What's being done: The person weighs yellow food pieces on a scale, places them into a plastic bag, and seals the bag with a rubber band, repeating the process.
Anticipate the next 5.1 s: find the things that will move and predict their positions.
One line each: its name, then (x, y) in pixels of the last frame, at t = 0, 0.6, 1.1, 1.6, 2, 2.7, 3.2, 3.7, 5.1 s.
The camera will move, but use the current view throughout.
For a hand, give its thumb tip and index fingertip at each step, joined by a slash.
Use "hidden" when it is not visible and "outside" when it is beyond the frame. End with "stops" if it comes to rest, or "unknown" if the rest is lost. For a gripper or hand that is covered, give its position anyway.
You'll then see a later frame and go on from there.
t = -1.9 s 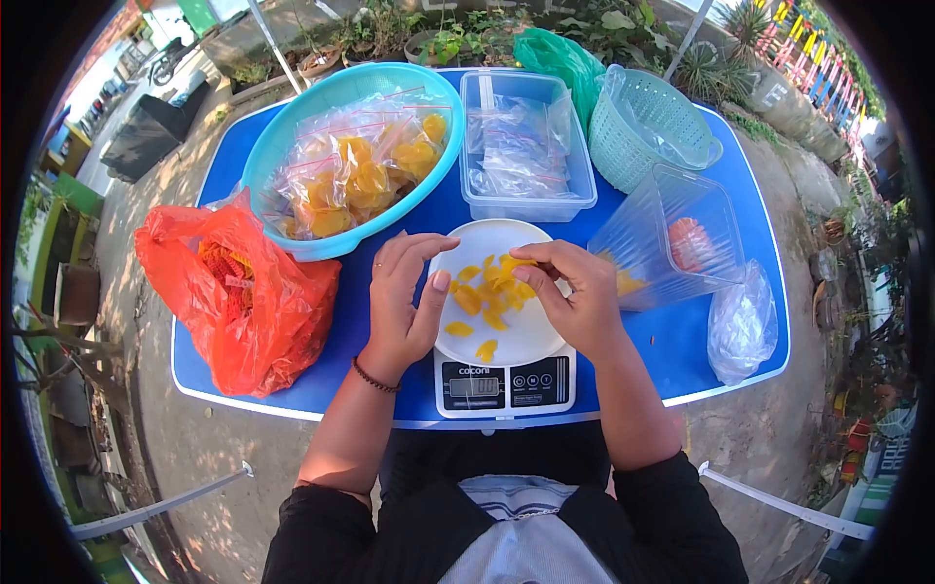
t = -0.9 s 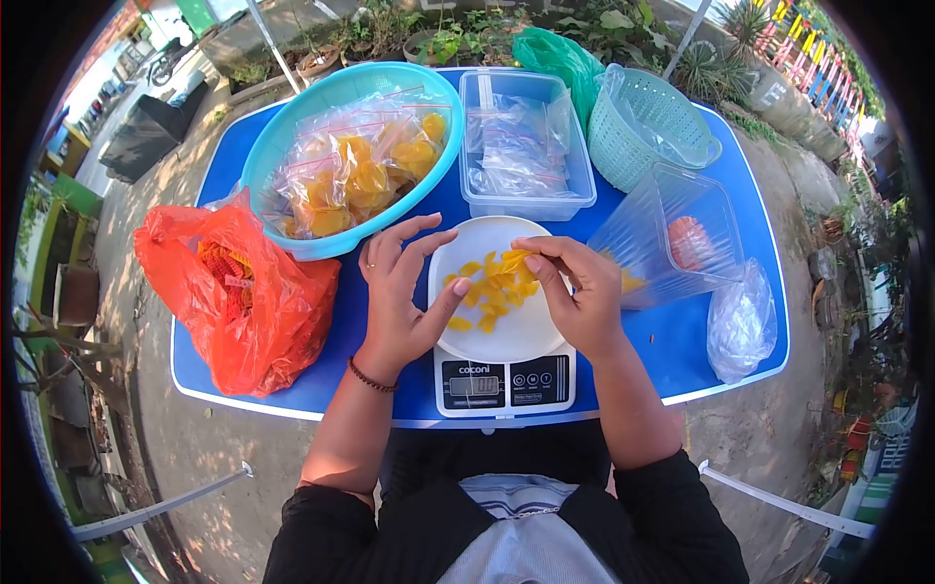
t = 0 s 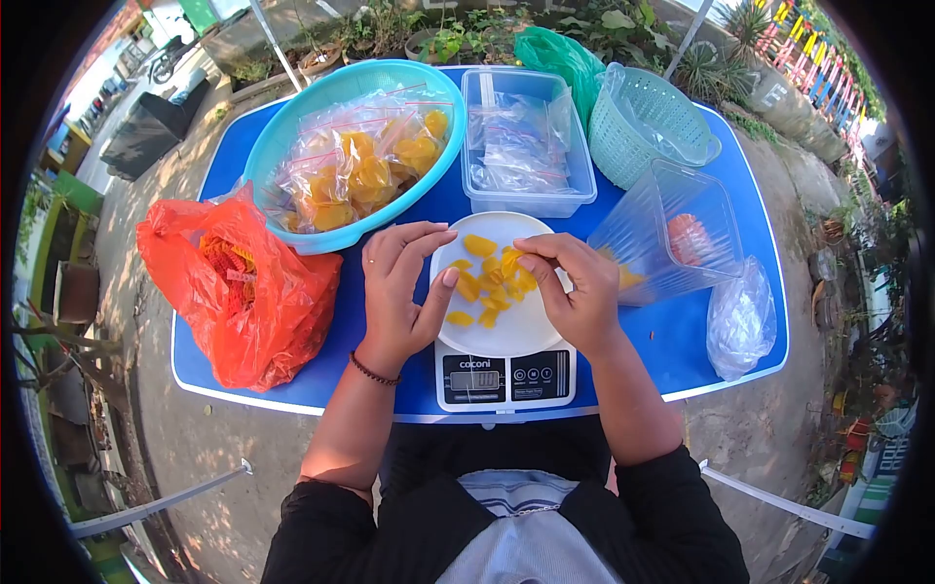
small clear zip bag: hidden hidden hidden hidden hidden (517, 151) (511, 153) (502, 163) (461, 257)
pinch of yellow food pieces: (511, 260) (710, 228) (717, 242) hidden hidden hidden hidden hidden hidden
left hand: (453, 270)/(450, 237) (713, 327)/(715, 191) (737, 296)/(724, 184) (591, 264)/(586, 161) (504, 198)/(519, 127) (506, 179)/(518, 120) (517, 170)/(518, 123) (483, 151)/(500, 148) (472, 254)/(458, 246)
right hand: (527, 258)/(521, 245) (724, 234)/(729, 205) (734, 229)/(737, 203) (591, 233)/(601, 180) (526, 170)/(517, 147) (523, 182)/(526, 168) (533, 157)/(533, 147) (519, 217)/(520, 201) (491, 272)/(482, 255)

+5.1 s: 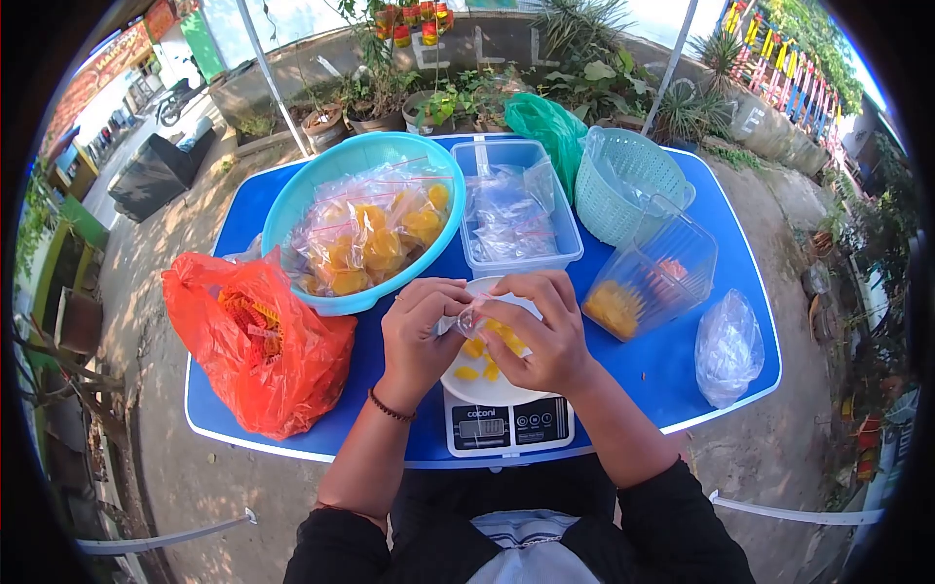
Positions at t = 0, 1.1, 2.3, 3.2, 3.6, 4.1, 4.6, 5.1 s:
small clear zip bag: (466, 318) (468, 345) (464, 340) (438, 301) (455, 314) (458, 314) (472, 325) (476, 329)
portion of yellow food pieces: (488, 346) (488, 346) (488, 346) (495, 340) (504, 336) (506, 326) (506, 314) (499, 321)
left hand: (476, 315)/(463, 309) (488, 369)/(496, 320) (486, 371)/(488, 317) (459, 304)/(442, 271) (487, 320)/(463, 283) (489, 323)/(464, 279) (494, 336)/(481, 292) (498, 342)/(487, 298)
right hand: (493, 330)/(484, 316) (486, 375)/(476, 341) (482, 374)/(473, 344) (483, 373)/(475, 333) (506, 352)/(492, 327) (510, 323)/(500, 310) (504, 318)/(498, 300) (506, 313)/(505, 302)

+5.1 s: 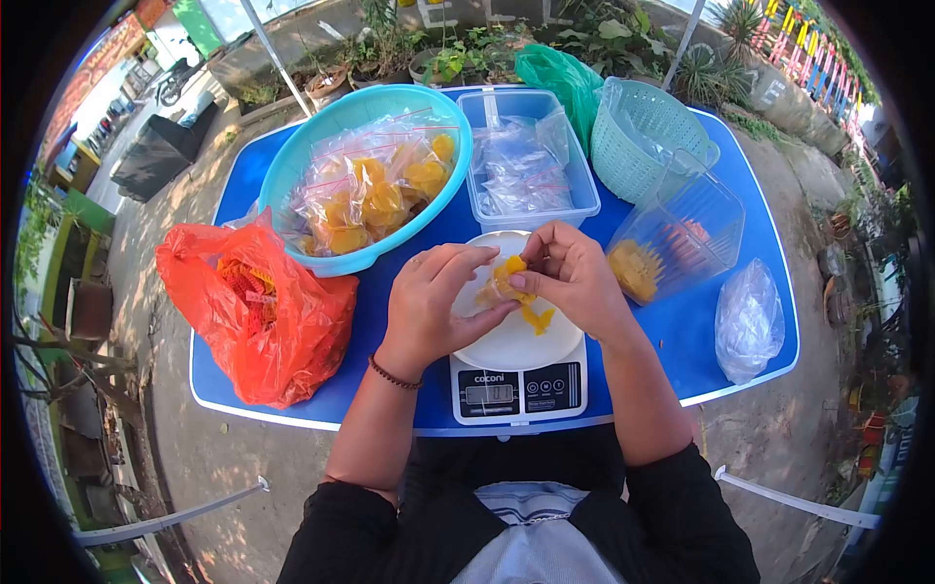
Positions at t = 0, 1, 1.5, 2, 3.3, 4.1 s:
small clear zip bag: (484, 288) (487, 289) (432, 257) (446, 260) (479, 288) (500, 298)
portion of yellow food pieces: (508, 279) (487, 298) (435, 277) hidden (462, 301) (497, 304)
left hand: (507, 303)/(495, 254) (512, 304)/(497, 252) (425, 261)/(438, 210) (446, 275)/(453, 219) (518, 309)/(493, 238) (529, 320)/(516, 262)
right hand: (516, 271)/(515, 259) (516, 274)/(509, 260) (517, 266)/(504, 242) (496, 312)/(492, 305) (530, 297)/(533, 287) (543, 289)/(532, 277)

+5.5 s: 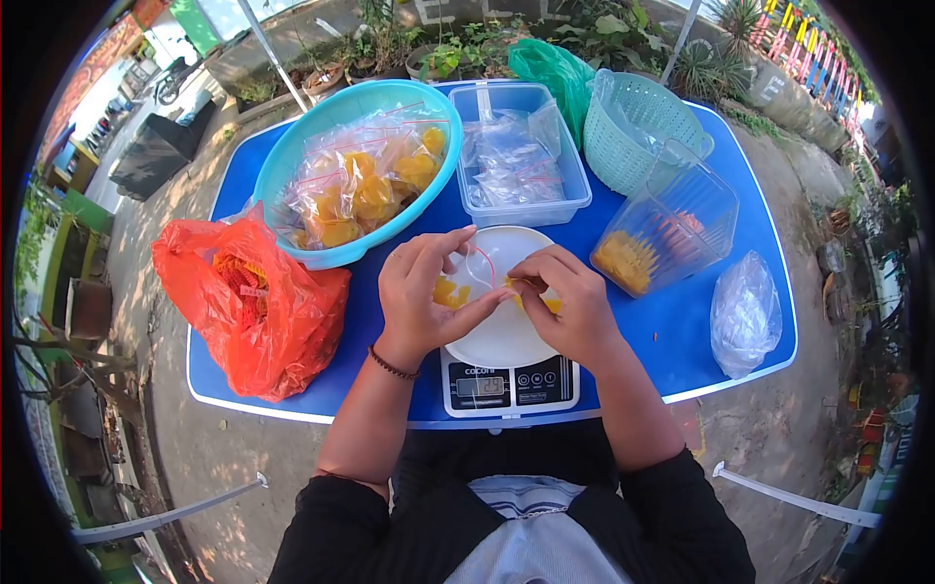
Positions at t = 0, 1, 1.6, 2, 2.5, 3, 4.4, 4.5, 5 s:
small clear zip bag: (463, 280) (464, 279) (465, 278) (466, 278) (466, 278) (470, 279) (496, 291) (493, 290) (444, 261)
portion of yellow food pieces: (451, 293) (453, 292) (454, 291) (456, 291) (456, 289) (460, 291) (486, 301) (485, 300) (452, 285)
left hand: (504, 289)/(475, 230) (501, 285)/(469, 227) (502, 284)/(472, 226) (500, 284)/(473, 227) (499, 285)/(472, 227) (506, 285)/(478, 229) (520, 306)/(508, 252) (519, 305)/(505, 253) (439, 262)/(441, 211)
right hand: (522, 288)/(519, 277) (561, 311)/(533, 289) (538, 316)/(512, 294) (529, 302)/(516, 289) (535, 291)/(519, 274) (512, 301)/(508, 285) (532, 280)/(525, 260) (531, 284)/(521, 260) (527, 292)/(517, 278)

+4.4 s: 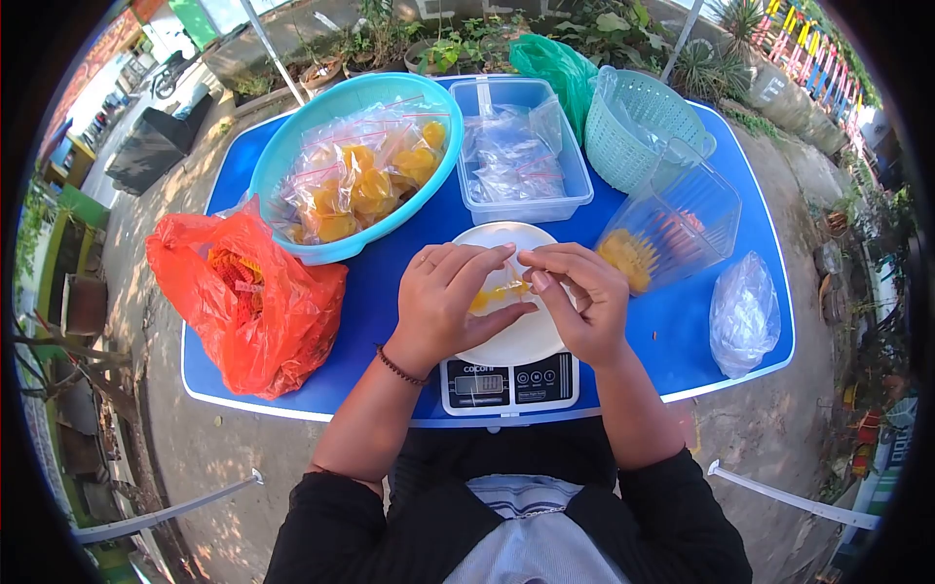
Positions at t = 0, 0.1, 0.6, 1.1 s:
small clear zip bag: (497, 288) (494, 287) (445, 257) (470, 273)
portion of yellow food pieces: (486, 298) (485, 297) (452, 282) (460, 285)
left hand: (520, 304)/(510, 249) (519, 302)/(506, 250) (440, 258)/(442, 206) (503, 279)/(481, 223)
right hand: (533, 277)/(526, 257) (533, 282)/(523, 257) (527, 289)/(518, 275) (515, 292)/(512, 283)

